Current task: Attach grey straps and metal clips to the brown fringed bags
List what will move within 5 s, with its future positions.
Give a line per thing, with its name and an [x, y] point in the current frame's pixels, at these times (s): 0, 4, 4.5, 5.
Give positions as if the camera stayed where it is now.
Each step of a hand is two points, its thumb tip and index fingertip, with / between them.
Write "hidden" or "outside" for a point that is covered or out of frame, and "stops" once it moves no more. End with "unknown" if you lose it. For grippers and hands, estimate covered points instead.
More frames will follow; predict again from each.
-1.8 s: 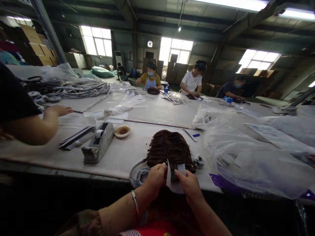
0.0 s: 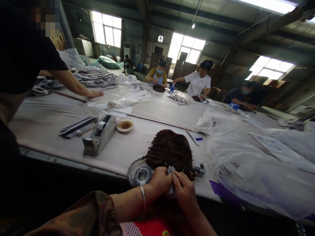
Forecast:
right hand: [175, 176]/[170, 173] [77, 162]/[77, 164] [170, 161]/[173, 167] [168, 168]/[170, 172]

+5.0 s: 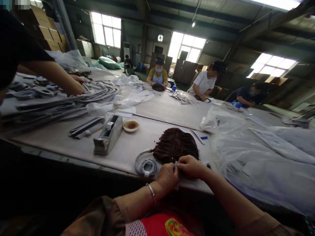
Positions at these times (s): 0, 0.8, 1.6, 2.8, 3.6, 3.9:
left hand: [177, 167]/[177, 172] [177, 169]/[177, 166] [176, 165]/[176, 165] [178, 163]/[176, 161] [176, 172]/[178, 178] [178, 173]/[177, 180]
right hand: [178, 166]/[180, 170] [177, 166]/[180, 169] [182, 166]/[182, 169] [183, 163]/[180, 165] [176, 165]/[180, 172] [176, 171]/[179, 178]

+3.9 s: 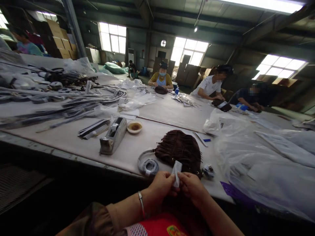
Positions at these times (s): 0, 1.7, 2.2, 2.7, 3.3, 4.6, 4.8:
right hand: [177, 170]/[181, 178] [95, 138]/[100, 140] [95, 150]/[97, 152] [145, 156]/[150, 161] [174, 177]/[176, 182] [174, 176]/[181, 183] [176, 176]/[182, 185]

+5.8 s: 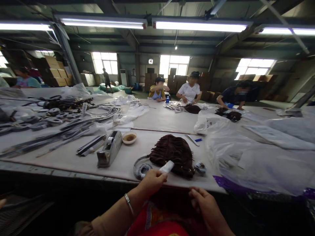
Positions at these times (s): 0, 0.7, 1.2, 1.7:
brown fringed bag with grey strap: [172, 154] [169, 148] [186, 103] [215, 94]
right hand: [191, 189]/[192, 190] [182, 149]/[179, 152] [197, 94]/[195, 95] [195, 123]/[195, 125]

